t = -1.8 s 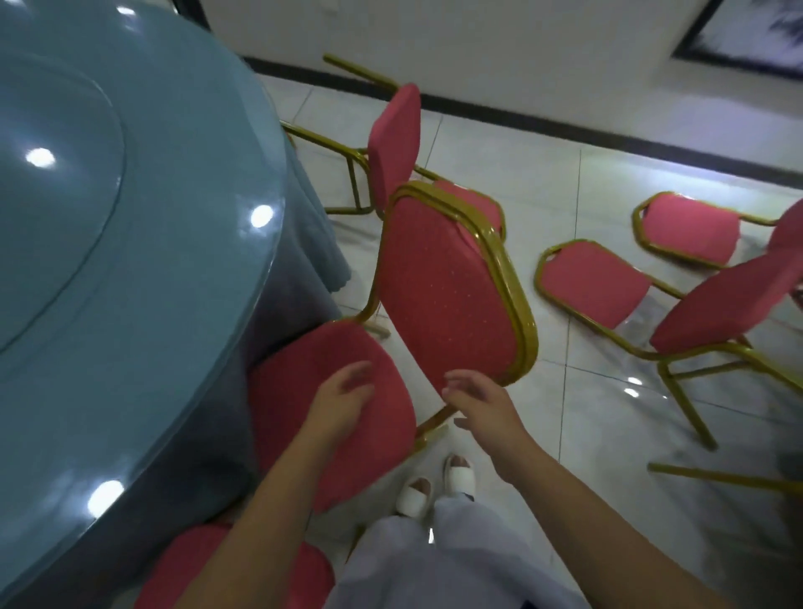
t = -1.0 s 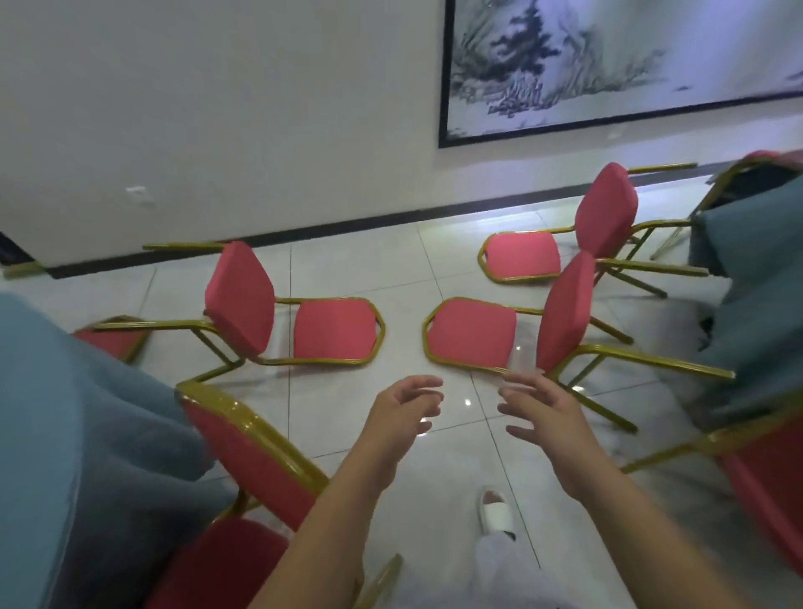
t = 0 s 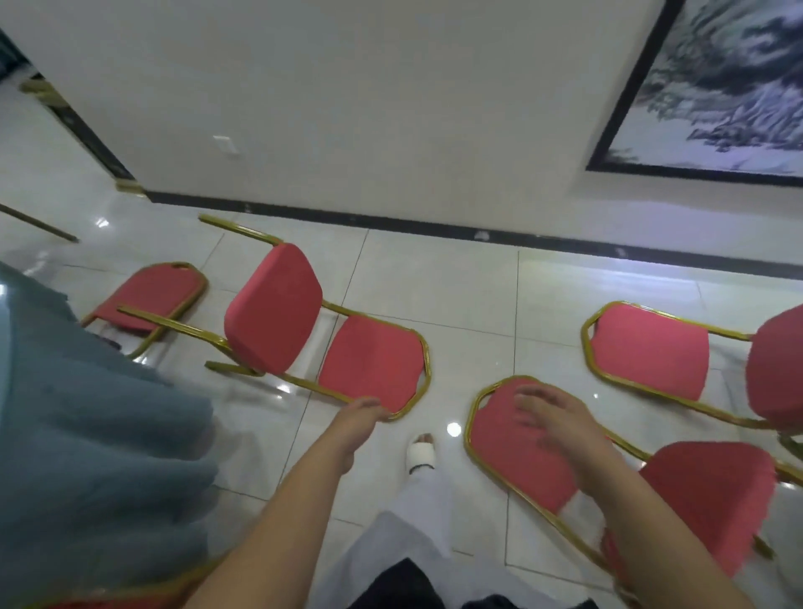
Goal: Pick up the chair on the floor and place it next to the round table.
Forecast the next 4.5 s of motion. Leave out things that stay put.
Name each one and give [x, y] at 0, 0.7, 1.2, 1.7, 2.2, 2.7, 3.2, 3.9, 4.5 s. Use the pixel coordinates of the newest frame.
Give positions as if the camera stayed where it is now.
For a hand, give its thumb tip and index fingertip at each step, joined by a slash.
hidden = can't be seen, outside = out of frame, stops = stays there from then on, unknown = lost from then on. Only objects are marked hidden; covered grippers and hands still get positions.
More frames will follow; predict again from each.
red chair with gold frame: [307, 337] [307, 337] [307, 337] [307, 337] [307, 337] [360, 361] [344, 348] [256, 348] [226, 391]
left hand: [389, 412]/[384, 402] [346, 270]/[344, 270] [395, 313]/[389, 308] [437, 370]/[432, 379] [391, 379]/[395, 386] [370, 401]/[378, 407] [364, 395]/[383, 407] [335, 269]/[335, 267] [334, 191]/[327, 205]
right hand: [514, 396]/[511, 393] [424, 202]/[423, 205] [418, 192]/[418, 194] [428, 253]/[428, 255] [393, 317]/[402, 310] [381, 333]/[393, 335] [393, 300]/[400, 300] [294, 160]/[286, 170] [336, 133]/[329, 140]

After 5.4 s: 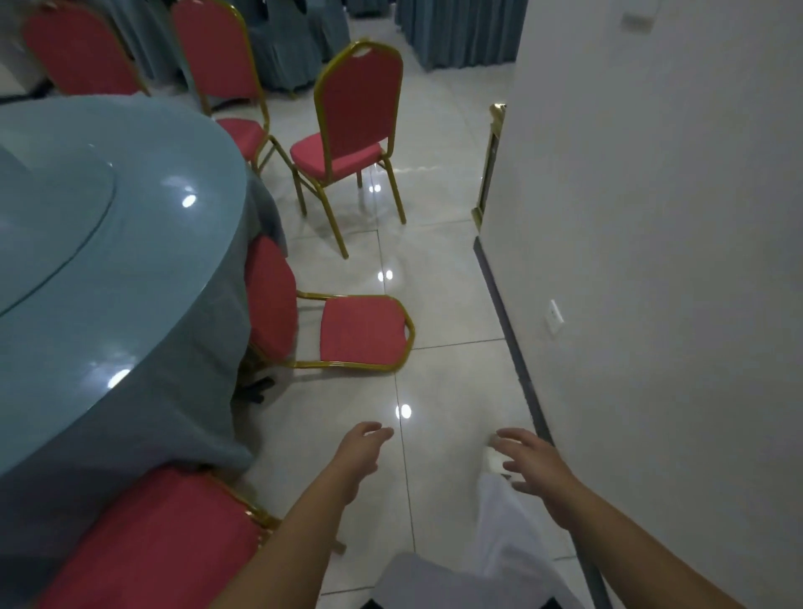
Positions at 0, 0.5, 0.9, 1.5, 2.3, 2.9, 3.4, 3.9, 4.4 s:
red chair with gold frame: [320, 323] [320, 323] [320, 323] [320, 323] [322, 328] [338, 260] [363, 204] [332, 220] [300, 221]
left hand: [389, 431]/[382, 429] [380, 334]/[370, 344] [370, 308]/[363, 321] [365, 319]/[362, 325] [360, 360]/[364, 364] [388, 300]/[389, 310] [400, 243]/[384, 255] [353, 252]/[348, 261] [319, 198]/[324, 217]
right hand: [492, 442]/[494, 435] [465, 272]/[462, 273] [434, 231]/[434, 231] [412, 271]/[416, 272] [407, 336]/[411, 328] [439, 259]/[435, 257] [425, 173]/[422, 177] [379, 171]/[381, 180] [350, 169]/[325, 173]

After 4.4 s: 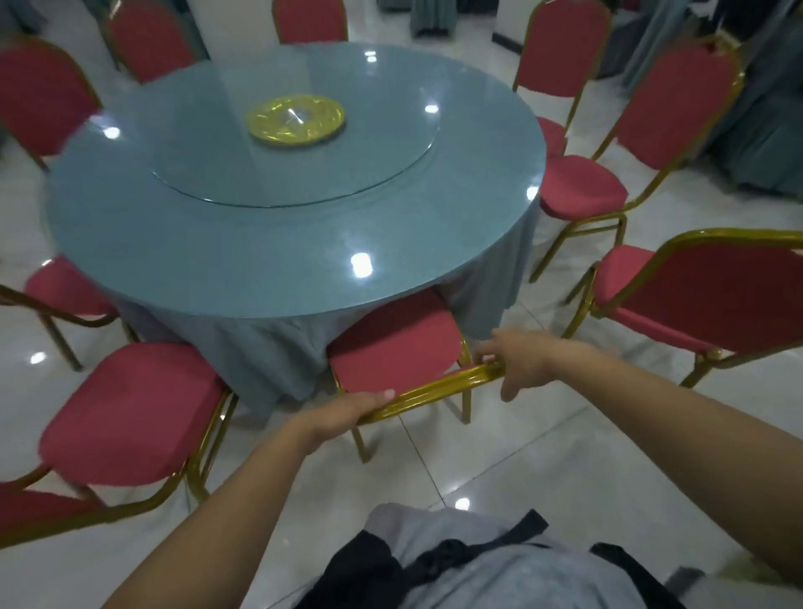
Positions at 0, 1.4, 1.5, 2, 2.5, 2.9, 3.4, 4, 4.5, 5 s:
red chair with gold frame: [404, 364] [555, 421] [563, 421] [574, 423] [538, 401] [512, 386] [522, 389] [310, 489] hidden hidden
left hand: [396, 391]/[398, 403] [538, 470]/[562, 460] [534, 466]/[557, 456] [552, 528]/[575, 481] [504, 476]/[520, 443] [471, 450]/[486, 430] [408, 557]/[378, 510] outside outside outside
right hand: [496, 395]/[472, 363] [704, 478]/[633, 456] [701, 484]/[629, 464] [704, 461]/[632, 455] [620, 419]/[594, 423] [577, 400]/[579, 402] [480, 473]/[443, 447] outside outside outside

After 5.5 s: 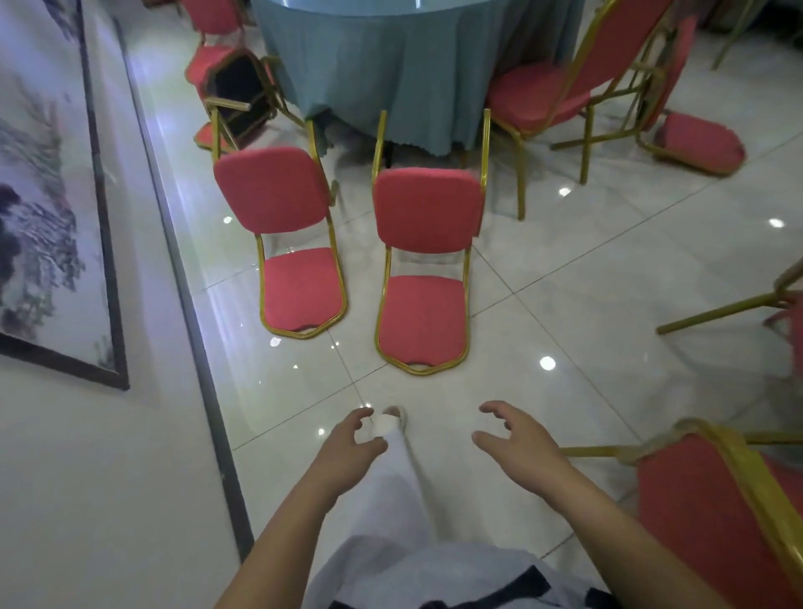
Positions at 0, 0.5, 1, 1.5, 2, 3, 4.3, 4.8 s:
red chair with gold frame: [427, 254] [427, 254] [427, 254] [427, 254] [425, 282] [424, 228] [469, 193] [469, 193]
left hand: [384, 440]/[373, 406] [353, 333]/[352, 323] [366, 363]/[362, 355] [390, 344]/[379, 332] [385, 328]/[380, 329] [367, 290]/[368, 302] [277, 230]/[276, 239] [216, 245]/[219, 251]
right hand: [472, 431]/[475, 406] [411, 322]/[426, 313] [432, 382]/[445, 372] [438, 362]/[460, 343] [455, 340]/[461, 343] [466, 299]/[471, 307] [378, 202]/[393, 201] [320, 211]/[334, 206]

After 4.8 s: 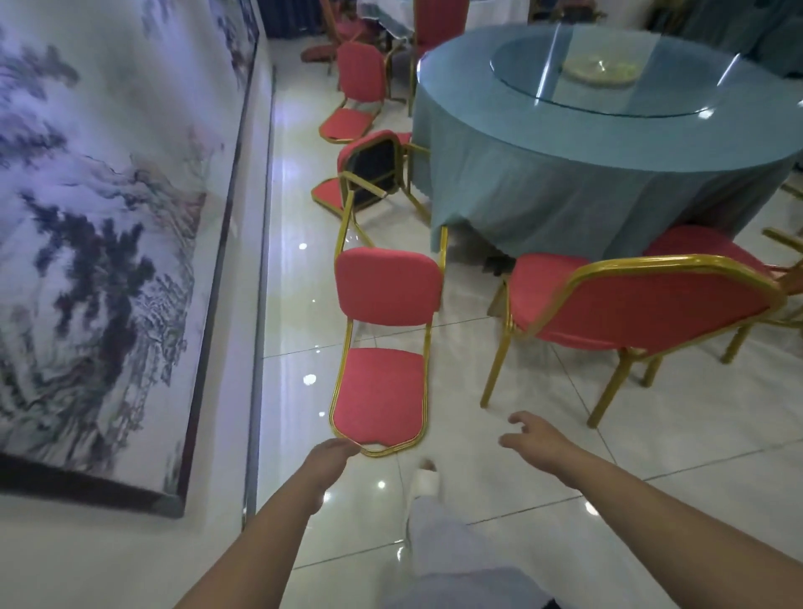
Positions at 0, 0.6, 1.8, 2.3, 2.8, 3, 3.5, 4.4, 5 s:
red chair with gold frame: [384, 333] [384, 333] hidden [376, 316] [400, 221] [427, 252] stops
left hand: [359, 449]/[355, 444] [299, 371]/[296, 370] unknown
right hand: [498, 438]/[507, 422] [431, 378]/[443, 376] unknown

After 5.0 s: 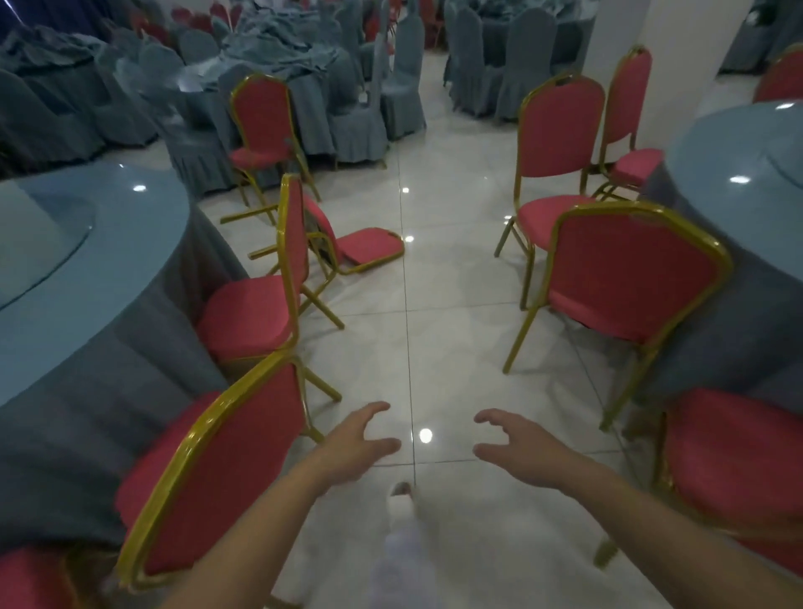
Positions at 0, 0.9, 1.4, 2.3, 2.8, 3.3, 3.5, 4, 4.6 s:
red chair with gold frame: [339, 245] [339, 245] [339, 245] [339, 245] [339, 245] [339, 245] [339, 245] [361, 255] [348, 187]
left hand: [400, 438]/[390, 401] [423, 225]/[418, 220] [396, 172]/[389, 170] [374, 141]/[366, 145] [382, 149]/[374, 156] [386, 209]/[383, 211] [388, 220]/[387, 222] [391, 230]/[393, 230] [387, 168]/[373, 170]
right hand: [471, 444]/[471, 417] [479, 224]/[483, 220] [436, 162]/[437, 162] [402, 118]/[401, 121] [404, 139]/[405, 144] [411, 207]/[414, 207] [402, 225]/[405, 228] [395, 237]/[399, 238] [400, 162]/[399, 166]

